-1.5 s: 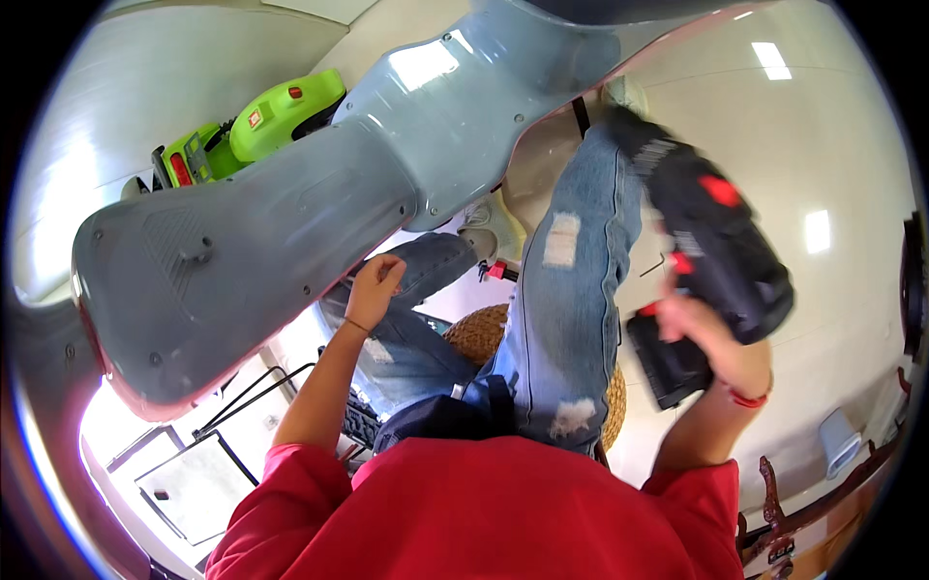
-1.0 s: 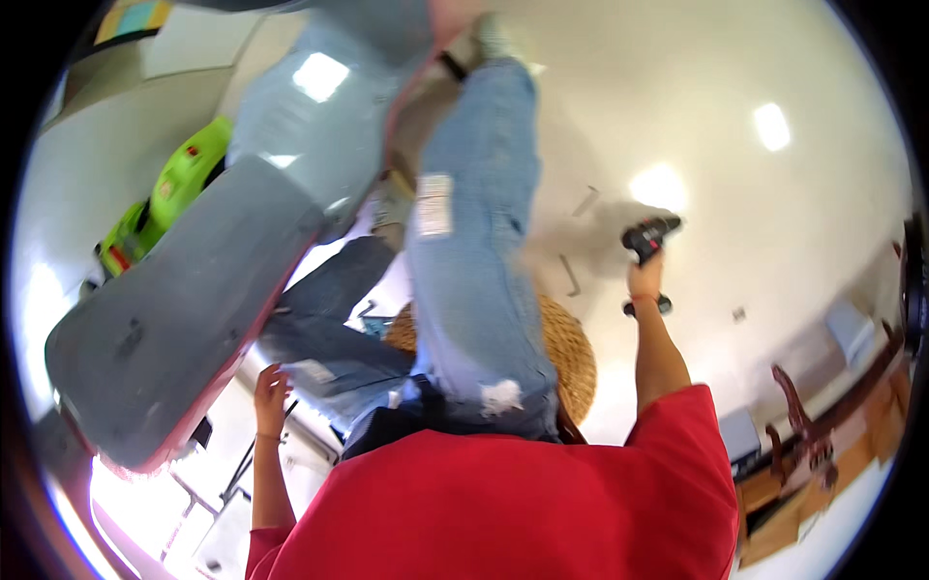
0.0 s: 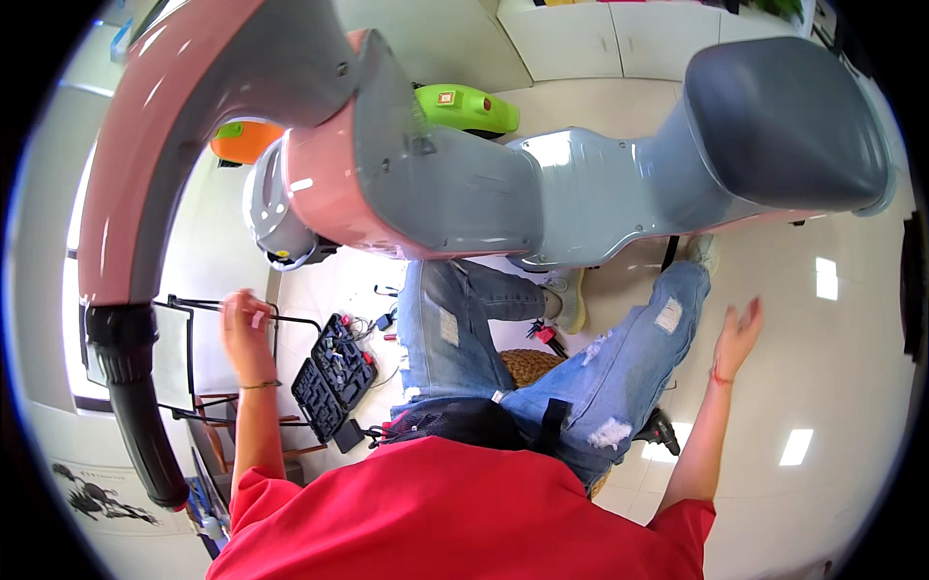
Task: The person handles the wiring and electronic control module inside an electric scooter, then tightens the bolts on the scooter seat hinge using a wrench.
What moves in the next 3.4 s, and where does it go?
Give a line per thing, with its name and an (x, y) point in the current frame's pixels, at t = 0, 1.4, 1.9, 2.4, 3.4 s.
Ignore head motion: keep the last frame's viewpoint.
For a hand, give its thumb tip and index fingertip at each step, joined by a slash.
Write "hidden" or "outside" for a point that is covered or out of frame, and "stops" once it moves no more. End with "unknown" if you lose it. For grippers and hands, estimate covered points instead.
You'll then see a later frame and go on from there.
pink and grey electric scooter: (501, 196) (607, 187) (553, 174) (594, 130) (591, 146)
left hand: (234, 298)/(247, 291) (211, 306)/(179, 152) (860, 240)/(893, 210) (726, 445)/(774, 445) (302, 223)/(312, 217)
right hand: (733, 309)/(756, 298) (729, 135)/(735, 82) unknown

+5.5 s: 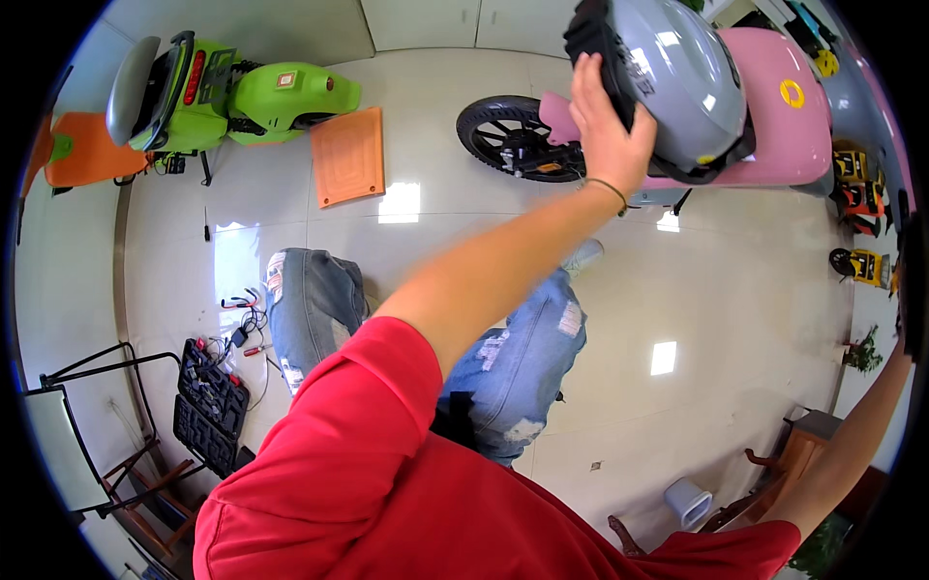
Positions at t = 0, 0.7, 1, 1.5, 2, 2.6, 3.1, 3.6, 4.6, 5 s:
green wrench pouch: (285, 378) (285, 378) (285, 378) (301, 369) (295, 351) (286, 367) (252, 338) stops
hex key set in red holder: (406, 317) (406, 317) (406, 317) (406, 317) (406, 317) (406, 317) (415, 321) (406, 280) (267, 246) (267, 246)
black-handled screwdriver: (419, 304) (419, 304) (419, 304) (419, 304) (419, 304) (419, 304) (428, 305) (405, 266) (273, 263) (273, 263)
L-shaped socket wrench: hidden hidden (307, 327) (307, 327) (307, 327) (307, 327) (301, 317) (295, 308) hidden hidden
left hand: (639, 110)/(591, 59) (270, 303)/(264, 283) (285, 413)/(287, 408) (341, 400)/(340, 396) (337, 406)/(334, 397) (300, 370)/(293, 357) (309, 345)/(309, 332) (297, 324)/(296, 305) (272, 334)/(266, 331) (316, 353)/(314, 351)

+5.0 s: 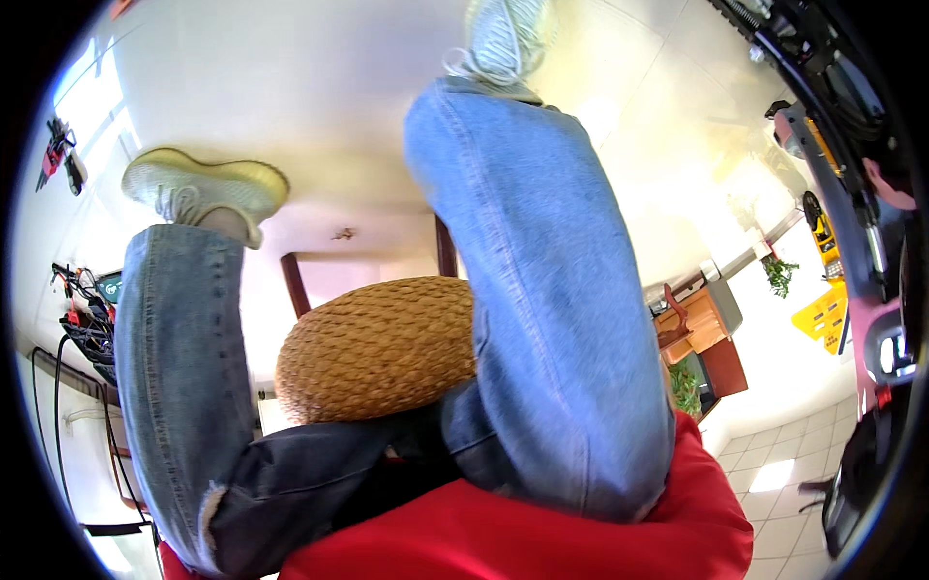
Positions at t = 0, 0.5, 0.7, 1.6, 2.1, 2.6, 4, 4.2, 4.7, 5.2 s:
black cordless drill: (534, 245) (534, 245) (534, 245) (534, 245) (534, 245) (534, 245) hidden hidden (671, 264) (643, 206)
woven wicker stool: (380, 351) (380, 351) (380, 351) (380, 351) (380, 351) (380, 351) (380, 351) (380, 351) (380, 351) (353, 269)
long black hex key: hidden (543, 208) (543, 208) (555, 210) (529, 265) hidden hidden hidden hidden hidden
left hand: (207, 291)/(198, 272) (83, 183)/(87, 152) (130, 213)/(138, 185) (118, 291)/(140, 250) (126, 279)/(146, 244) (132, 268)/(151, 233) (149, 375)/(150, 364) (258, 370)/(261, 359) (160, 493)/(151, 485) (395, 246)/(388, 229)
right hand: (522, 270)/(532, 267) (466, 260)/(489, 255) (457, 252)/(475, 252) (550, 202)/(551, 209) (517, 262)/(515, 261) (470, 222)/(474, 227) (550, 238)/(543, 245) (575, 236)/(570, 241) (653, 227)/(655, 225) (584, 248)/(600, 218)

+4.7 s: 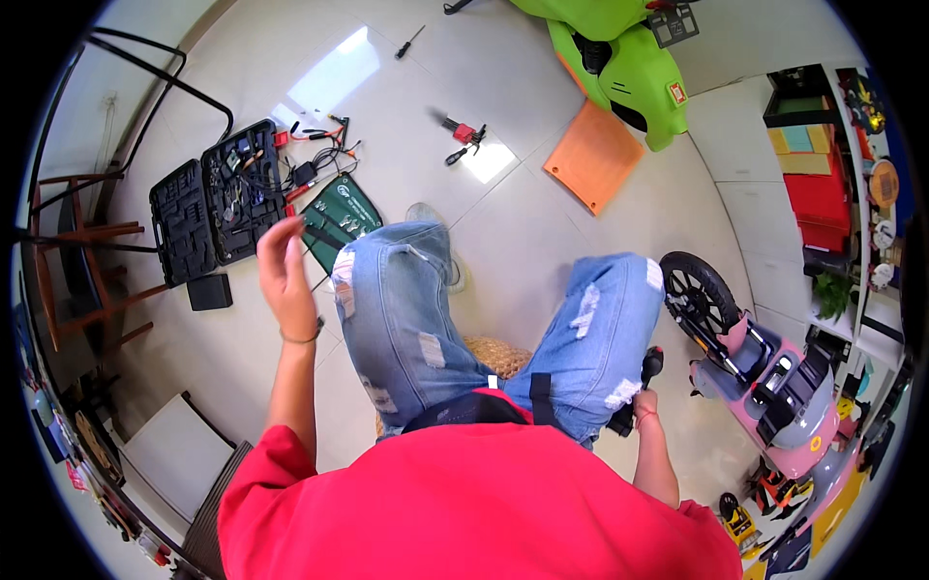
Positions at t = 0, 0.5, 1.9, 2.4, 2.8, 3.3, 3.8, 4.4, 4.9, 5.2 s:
black cordless drill: (640, 391) (641, 338) (646, 255) (643, 292) (638, 279) hidden hidden (606, 220) (620, 177) (679, 59)
woven wicker stool: (493, 358) (457, 366) (459, 249) (459, 249) (459, 249) (494, 328) (477, 258) (443, 151) stops
left hand: (312, 249)/(317, 237) (515, 358)/(504, 356) (332, 150)/(340, 138) (311, 214)/(312, 202) (380, 160)/(386, 147) (496, 276)/(489, 284) (474, 203)/(467, 217) (389, 79)/(392, 79) outside (415, 10)/(417, 14)
right hand: (632, 384)/(630, 391) (615, 365)/(618, 364) (634, 255)/(633, 266) (631, 295)/(631, 302) (625, 280)/(623, 287) (619, 284)/(620, 293) (616, 249)/(618, 254) (590, 230)/(588, 242) (605, 199)/(605, 210) (681, 128)/(668, 129)

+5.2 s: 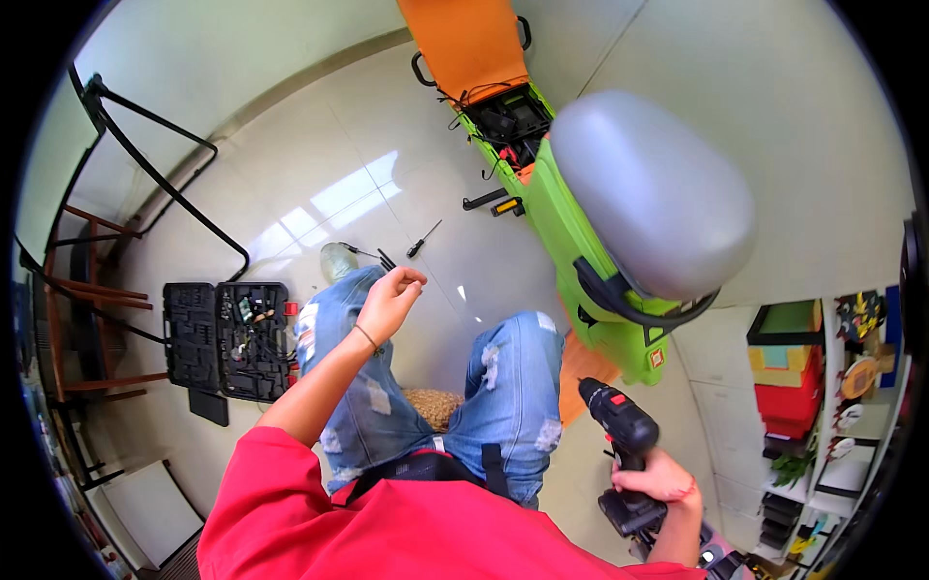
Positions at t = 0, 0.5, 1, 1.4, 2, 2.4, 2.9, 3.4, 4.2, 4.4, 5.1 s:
black cordless drill: (627, 442) (389, 230) (379, 222) stops
orange plastic floor panel: (581, 374) (581, 374) (581, 374) (581, 374) (581, 374) (581, 374) (581, 374) (581, 374) (581, 374) (581, 374) (566, 402)
left hand: (421, 284)/(423, 283) (457, 374)/(462, 369) (430, 372)/(432, 367) (440, 378)/(442, 369) (449, 378)/(451, 374) (424, 350)/(419, 348) (384, 337)/(384, 335) (464, 463)/(473, 455) (371, 386)/(381, 378) (363, 366)/(373, 359) (312, 310)/(307, 285)
right hand: (611, 476)/(608, 459) (403, 263)/(419, 261) (391, 247)/(396, 239) (387, 243)/(394, 231) (392, 292)/(388, 282) (439, 330)/(440, 325) (500, 499)/(511, 495) (538, 508)/(537, 502) (694, 401)/(701, 389) (665, 432)/(666, 423) (530, 370)/(538, 362)

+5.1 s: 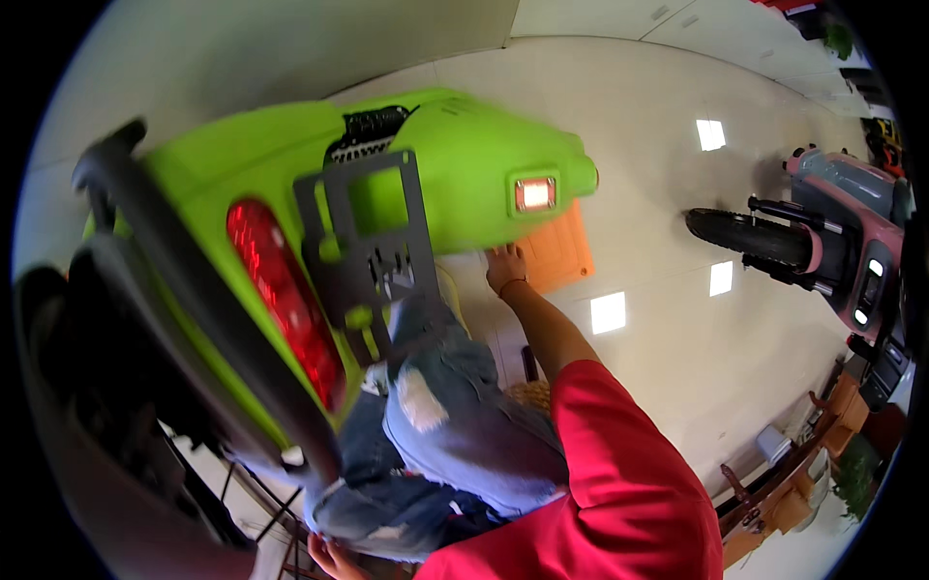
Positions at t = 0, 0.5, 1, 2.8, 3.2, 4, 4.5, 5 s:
green and orange electric scooter: (247, 246) (247, 246) (247, 246) (241, 258) (263, 282) (324, 250) (342, 256) (352, 268)
orange plastic floor panel: (552, 249) (578, 265) (594, 290) stops
left hand: (329, 544)/(313, 534) (326, 537)/(298, 536) (298, 512)/(282, 501) unknown
right hand: (490, 264)/(487, 245) (517, 266)/(510, 243) (543, 319)/(546, 294) (653, 49)/(652, 35) (687, 80)/(682, 66) (683, 39)/(673, 30) (724, 49)/(714, 36) (744, 75)/(735, 57)

